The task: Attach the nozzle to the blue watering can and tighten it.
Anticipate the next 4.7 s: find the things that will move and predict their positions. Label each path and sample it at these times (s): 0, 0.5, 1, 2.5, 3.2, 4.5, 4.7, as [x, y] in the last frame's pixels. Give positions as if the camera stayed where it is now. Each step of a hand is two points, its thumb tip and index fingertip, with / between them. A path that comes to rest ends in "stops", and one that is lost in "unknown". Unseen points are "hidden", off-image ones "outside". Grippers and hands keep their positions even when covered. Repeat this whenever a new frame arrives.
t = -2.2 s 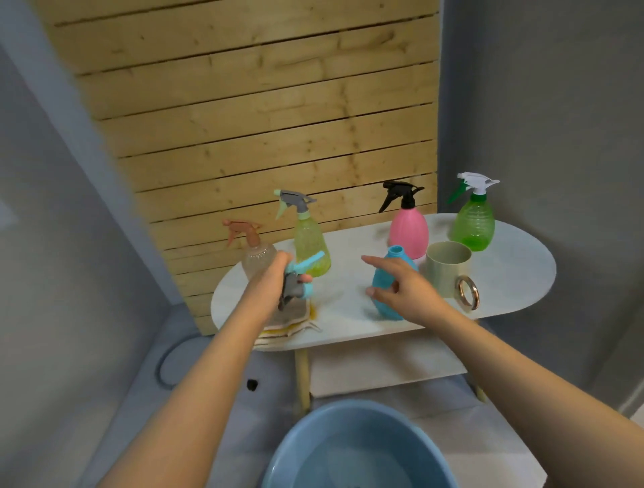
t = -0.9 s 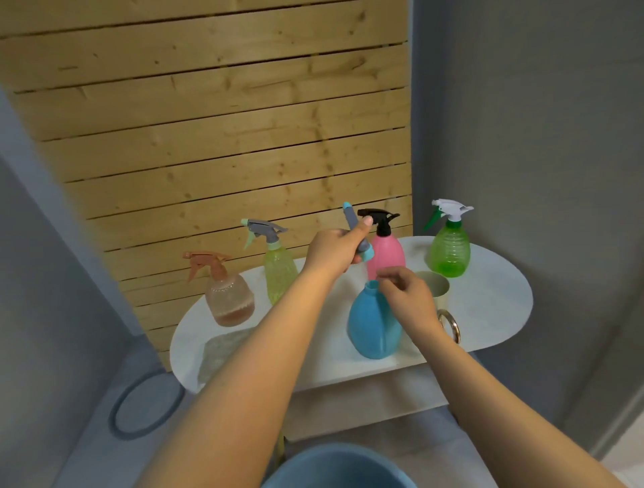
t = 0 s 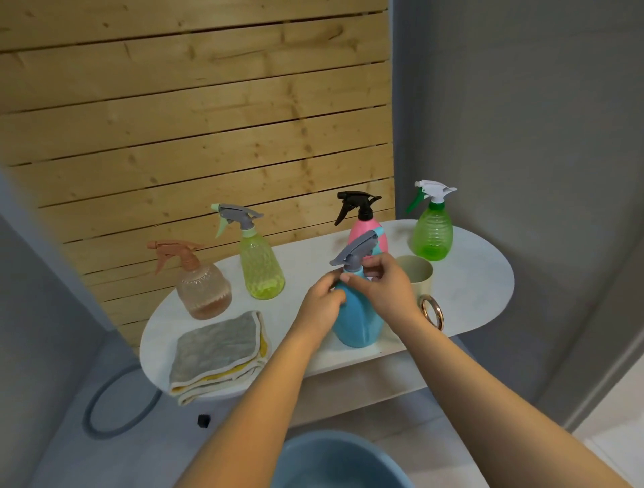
grey and blue spray nozzle: [357, 251] [360, 251] [359, 254] [355, 256] [356, 263] [343, 248] [325, 228]
blue spray bottle: [357, 314] [354, 313] [358, 311] [361, 311] [362, 311] [358, 300] [336, 273]
left hand: [345, 295]/[360, 275] [348, 297]/[345, 270] [349, 297]/[346, 268] [355, 298]/[347, 273] [357, 299]/[349, 270] [376, 303]/[354, 267] [355, 275]/[329, 246]
right hand: [341, 273]/[360, 263] [342, 269]/[354, 266] [392, 269]/[383, 250] [373, 239]/[366, 234] [359, 276]/[338, 252] [345, 239]/[354, 222] [357, 243]/[357, 228]

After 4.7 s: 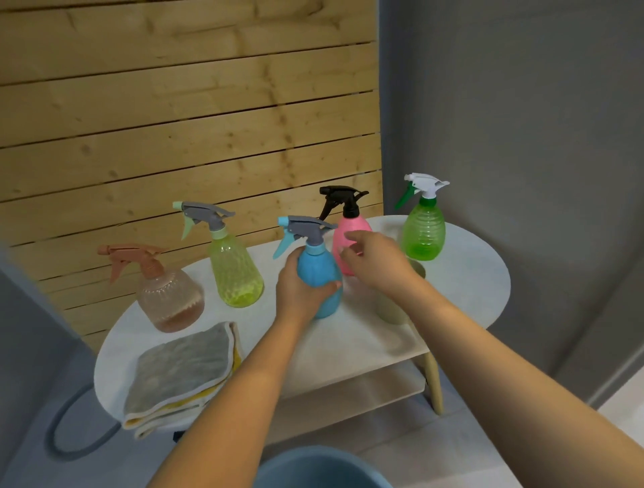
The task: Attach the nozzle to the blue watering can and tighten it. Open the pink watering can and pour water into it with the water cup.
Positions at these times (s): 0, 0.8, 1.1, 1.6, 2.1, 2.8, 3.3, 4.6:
grey and blue spray nozzle: [306, 228] [287, 215] [287, 215] [283, 218] stops
blue spray bottle: [319, 279] [302, 259] [301, 258] [299, 268] stops
pink spray bottle: [348, 240] [344, 245] [340, 239] [323, 328] outside outside outside [350, 432]
black spray nozzle: [343, 197] [344, 198] [349, 194] [315, 217] [216, 380] [226, 411] [223, 435] [283, 351]
left hand: [340, 281]/[310, 248] [319, 259]/[271, 247] [317, 260]/[274, 248] [276, 292]/[250, 257] [219, 406]/[217, 353] [208, 392]/[205, 389] [215, 412]/[206, 446] [274, 364]/[274, 372]
right hand: [342, 245]/[342, 227] [325, 241]/[369, 209] [334, 236]/[363, 209] [298, 302]/[333, 243] outside/[237, 460] outside/[254, 412] outside/[261, 404] [316, 388]/[344, 332]

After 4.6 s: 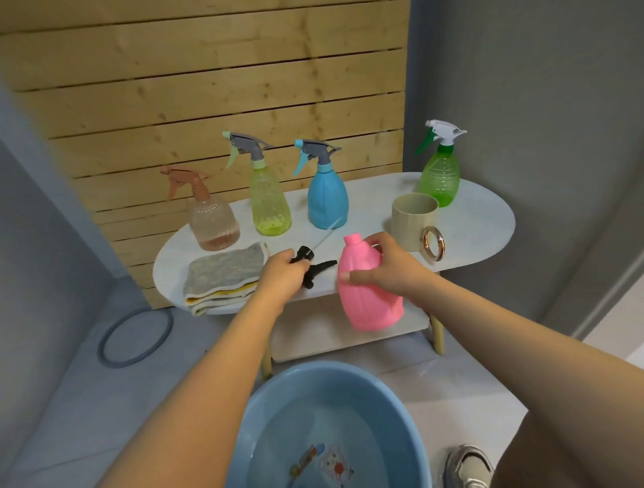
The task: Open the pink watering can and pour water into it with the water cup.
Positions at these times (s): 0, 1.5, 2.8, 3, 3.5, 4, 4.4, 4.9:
pink spray bottle: [368, 286] [292, 319] [293, 478] [291, 482] [297, 473] [306, 462] [306, 455] [305, 456]
beige cup with gold ring handle: [414, 220] [367, 255] [341, 419] [337, 443] [329, 419] [313, 387] [309, 383] [310, 377]
left hand: [305, 262]/[306, 263] [319, 320]/[280, 280] [313, 462]/[281, 450] [312, 472]/[278, 458] [322, 467]/[285, 440] [331, 459]/[295, 433] [333, 453]/[295, 427] [332, 454]/[293, 428]
right hand: [341, 272]/[364, 241] [398, 223]/[407, 247] [350, 445]/[354, 434] [336, 457]/[346, 447] [339, 422]/[353, 437] [324, 395]/[347, 409] [317, 397]/[341, 410] [318, 395]/[341, 404]

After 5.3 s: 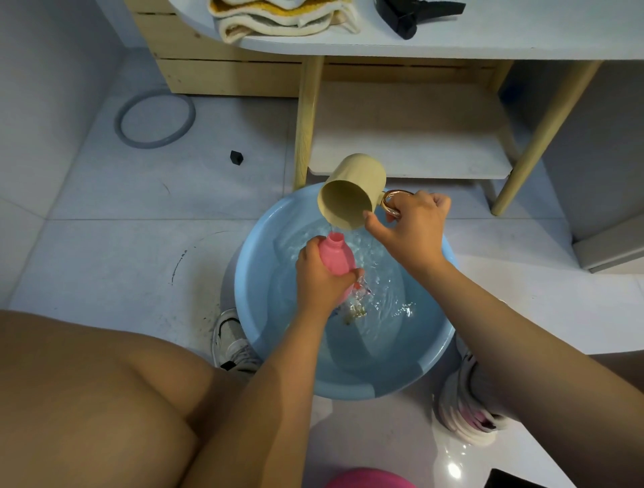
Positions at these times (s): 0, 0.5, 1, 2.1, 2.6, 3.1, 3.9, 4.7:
pink spray bottle: [337, 264] [336, 263] [337, 262] [332, 264] [313, 271] [311, 270] [332, 264] [330, 262]
beige cup with gold ring handle: [352, 191] [351, 189] [348, 190] [371, 194] [376, 263] [363, 258] [348, 199] [349, 197]
left hand: [365, 268]/[328, 237] [364, 267]/[327, 236] [364, 267]/[326, 236] [358, 266]/[320, 243] [336, 276]/[302, 251] [337, 275]/[301, 251] [359, 271]/[322, 244] [359, 267]/[319, 239]
right hand: [367, 206]/[393, 221] [366, 207]/[391, 218] [363, 211]/[390, 217] [378, 210]/[400, 224] [379, 276]/[389, 278] [379, 257]/[395, 273] [363, 209]/[394, 229] [364, 209]/[391, 226]

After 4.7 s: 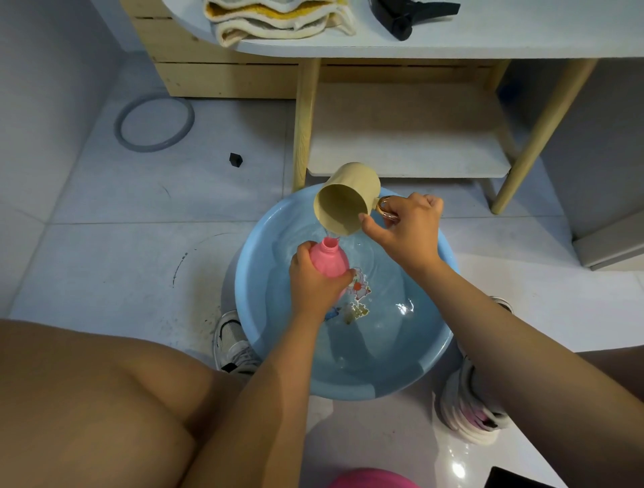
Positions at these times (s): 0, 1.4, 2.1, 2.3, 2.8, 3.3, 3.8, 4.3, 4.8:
pink spray bottle: [330, 263] [330, 263] [329, 262] [327, 261] [325, 265] [317, 271] [317, 270] [324, 266] [324, 265]
beige cup with gold ring handle: [347, 198] [342, 196] [337, 197] [334, 198] [370, 200] [380, 264] [363, 245] [341, 210] [339, 207]
left hand: [358, 267]/[318, 240] [358, 270]/[318, 243] [356, 270]/[316, 242] [353, 268]/[313, 241] [351, 270]/[308, 242] [339, 278]/[305, 253] [340, 279]/[306, 256] [351, 271]/[314, 249] [353, 270]/[313, 247]
right hand: [363, 210]/[390, 226] [358, 212]/[388, 220] [353, 215]/[383, 216] [352, 216]/[381, 216] [374, 220]/[399, 232] [388, 283]/[393, 281] [377, 242]/[404, 256] [355, 217]/[389, 231] [351, 218]/[380, 229]

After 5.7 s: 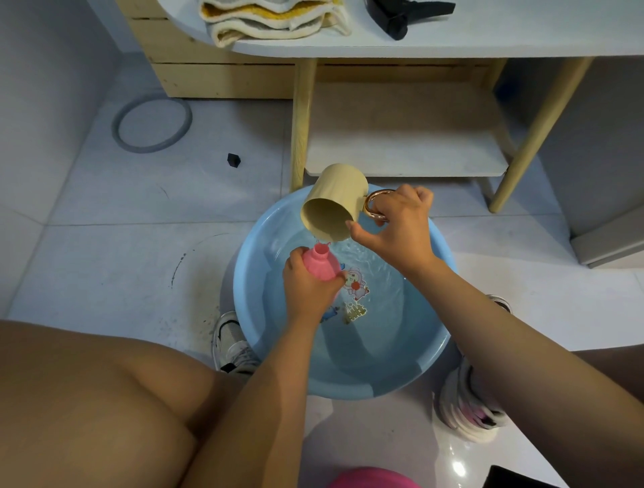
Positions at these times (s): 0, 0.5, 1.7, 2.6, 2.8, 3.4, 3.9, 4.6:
beige cup with gold ring handle: [335, 202] [332, 202] [324, 203] [381, 265] [371, 270] [342, 217] [336, 210] [336, 205]
right hand: [349, 216]/[376, 222] [347, 218]/[376, 220] [344, 223]/[372, 222] [382, 277]/[392, 279] [381, 264]/[397, 273] [361, 219]/[391, 231] [347, 217]/[375, 223] [348, 218]/[375, 220]

